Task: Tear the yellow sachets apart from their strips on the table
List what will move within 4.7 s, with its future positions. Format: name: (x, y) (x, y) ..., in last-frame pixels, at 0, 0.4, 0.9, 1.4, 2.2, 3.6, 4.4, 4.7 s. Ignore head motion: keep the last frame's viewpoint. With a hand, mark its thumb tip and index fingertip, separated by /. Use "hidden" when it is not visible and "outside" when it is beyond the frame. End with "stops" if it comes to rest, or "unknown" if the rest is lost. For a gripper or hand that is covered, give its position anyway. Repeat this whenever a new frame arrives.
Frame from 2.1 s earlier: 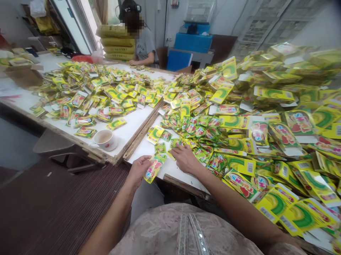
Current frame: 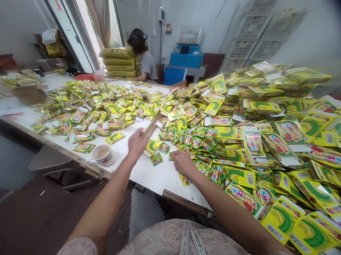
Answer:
yellow watermelon-print carton: (152, 147) (155, 146) (159, 158) (163, 158) (155, 174) (142, 175) (153, 182) (156, 185)
bunch of small green sachets: (173, 155) (181, 156) (173, 155) (170, 156) (166, 158) hidden hidden hidden
small yellow sachet: hidden hidden (151, 145) (151, 145) (151, 145) (157, 147) (163, 166) hidden
left hand: (147, 133)/(143, 128) (154, 149)/(149, 143) (154, 158)/(157, 153) (168, 160)/(158, 157) (158, 168)/(155, 165) (143, 168)/(141, 165) (156, 174)/(155, 169) (159, 174)/(159, 170)
right hand: (177, 159)/(172, 159) (180, 157)/(179, 156) (171, 159)/(170, 156) unknown

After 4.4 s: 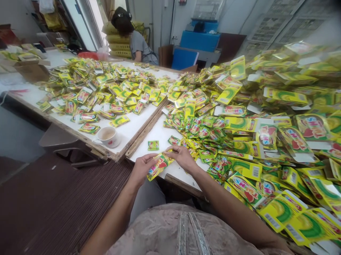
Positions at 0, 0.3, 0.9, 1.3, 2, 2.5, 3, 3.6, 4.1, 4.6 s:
yellow watermelon-print carton: (245, 189) (245, 189) (245, 189) (245, 189) (245, 189) (245, 189) (245, 189) (246, 190) (221, 183) (202, 191)
bunch of small yellow sachets: hidden hidden hidden (188, 143) (184, 154) (184, 164) (200, 168) (280, 231) (255, 184) (226, 174)
left hand: (161, 159)/(160, 155) (165, 160)/(164, 156) (170, 162)/(168, 157) unknown
right hand: (165, 152)/(165, 153) (171, 157)/(169, 149) (169, 162)/(170, 147) (191, 145)/(188, 143) (189, 151)/(186, 146) (187, 159)/(186, 161) (203, 167)/(199, 166) (290, 236)/(284, 228) (267, 190)/(260, 184) (231, 176)/(225, 169)

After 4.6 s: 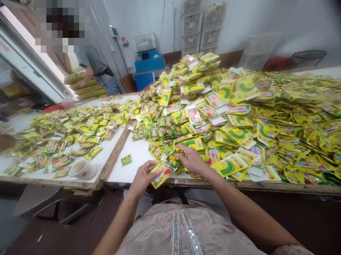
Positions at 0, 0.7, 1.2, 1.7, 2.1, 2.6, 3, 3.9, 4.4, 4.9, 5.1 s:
yellow watermelon-print carton: (161, 174) (152, 178) (148, 193) hidden hidden hidden hidden hidden hidden hidden hidden
small green sachet: (126, 160) (126, 160) (126, 160) (126, 160) (133, 160) (133, 153) (133, 152) (132, 150) (132, 150) (131, 150) (135, 154)
bunch of small yellow sachets: (173, 154) (160, 160) hidden hidden hidden hidden hidden hidden hidden hidden hidden
bunch of small yellow sachets: hidden hidden hidden hidden hidden (146, 153) (149, 154) (147, 154) (141, 159) (123, 166) (129, 164)
left hand: (162, 169)/(159, 164) (153, 169)/(153, 165) (151, 181)/(154, 180) (106, 145)/(93, 139) (133, 162)/(131, 157) (133, 156)/(132, 150) (145, 147)/(144, 145) (147, 156)/(146, 152) (141, 158)/(139, 159) (124, 161)/(123, 163) (128, 161)/(127, 163)
right hand: (175, 153)/(172, 151) (157, 162)/(159, 157) (149, 182)/(151, 171) (161, 167)/(159, 162) (153, 154)/(154, 151) (154, 159)/(153, 160) (156, 151)/(159, 150) (150, 148)/(149, 142) (157, 153)/(155, 151) (137, 152)/(133, 154) (136, 158)/(134, 156)

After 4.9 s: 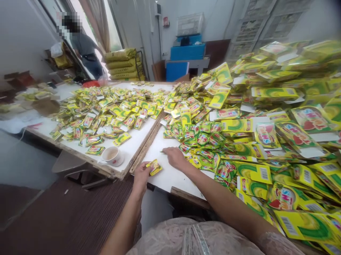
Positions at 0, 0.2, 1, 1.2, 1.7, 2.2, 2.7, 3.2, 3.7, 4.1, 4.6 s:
yellow watermelon-print carton: hidden hidden (228, 114) (228, 113) (176, 152) (169, 165) (170, 173) (174, 177) (170, 179) (173, 182) (158, 162)
yellow watermelon-print carton: hidden hidden hidden hidden (196, 151) (196, 151) (196, 151) (196, 151) (196, 151) (196, 151) (188, 146)
small green sachet: (164, 151) (171, 159) hidden hidden hidden hidden hidden hidden hidden hidden hidden
bunch of small yellow sachets: (154, 167) (162, 167) (177, 160) (177, 160) hidden hidden hidden hidden hidden hidden hidden
bunch of small green sachets: hidden hidden hidden hidden hidden (194, 160) (184, 160) (183, 161) hidden hidden hidden
left hand: (157, 163)/(154, 163) (163, 164)/(159, 164) (177, 160)/(173, 162) (177, 162)/(173, 164) (172, 153)/(171, 155) (168, 166)/(160, 161) (174, 169)/(173, 165) (178, 172)/(177, 165) (173, 171)/(172, 168) (180, 177)/(178, 169) (152, 137)/(149, 136)
right hand: (169, 154)/(163, 154) (169, 162)/(167, 158) (230, 123)/(235, 123) (245, 123)/(246, 123) (195, 166)/(187, 165) (193, 161)/(191, 157) (185, 158)/(183, 154) (182, 165)/(179, 158) (178, 166)/(174, 152) (178, 170)/(177, 152) (195, 149)/(192, 148)

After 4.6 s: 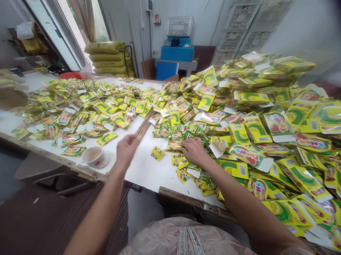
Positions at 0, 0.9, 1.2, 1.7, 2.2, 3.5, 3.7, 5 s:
yellow watermelon-print carton: (145, 161) (124, 132) stops
yellow watermelon-print carton: (176, 145) (143, 174) (142, 178) (138, 175) (137, 172) (147, 176) (150, 171) hidden
bunch of small yellow sachets: hidden (176, 159) (165, 155) (156, 159) hidden hidden hidden hidden
small yellow sachet: (157, 153) (157, 153) (157, 153) (157, 153) (157, 153) (157, 153) (157, 153) (159, 163)
left hand: (139, 136)/(136, 135) (156, 168)/(152, 163) (156, 172)/(153, 164) (150, 169)/(149, 163) (146, 168)/(143, 162) (153, 163)/(154, 161) (163, 168)/(162, 163) (163, 164)/(157, 160)
right hand: (182, 147)/(180, 147) (177, 161)/(177, 160) (162, 157)/(160, 152) (155, 160)/(149, 151) (157, 155)/(149, 146) (153, 170)/(153, 156) (158, 165)/(153, 152) (170, 159)/(174, 157)

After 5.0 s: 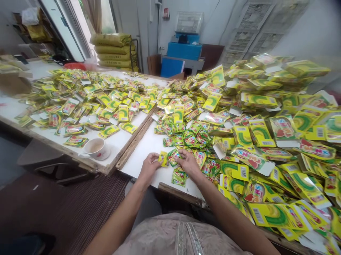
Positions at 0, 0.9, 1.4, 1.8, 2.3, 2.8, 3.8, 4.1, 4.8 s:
yellow watermelon-print carton: (200, 159) (200, 159) (188, 153) (172, 159) (172, 177) (172, 178) (169, 183) hidden hidden
bunch of small green sachets: (174, 157) (192, 153) (205, 150) (192, 147) (183, 160) (183, 157) hidden hidden hidden
left hand: (165, 161)/(159, 156) (188, 159)/(183, 157) (194, 165)/(184, 142) (177, 165)/(175, 157) (181, 175)/(179, 167) (180, 171)/(179, 165) (175, 177)/(174, 171) unknown
right hand: (172, 156)/(176, 155) (215, 173)/(211, 168) (200, 150)/(200, 147) (189, 148)/(189, 142) (181, 160)/(177, 155) (180, 157)/(181, 155) (172, 172)/(171, 170) (191, 158)/(185, 153) (196, 151)/(191, 148)

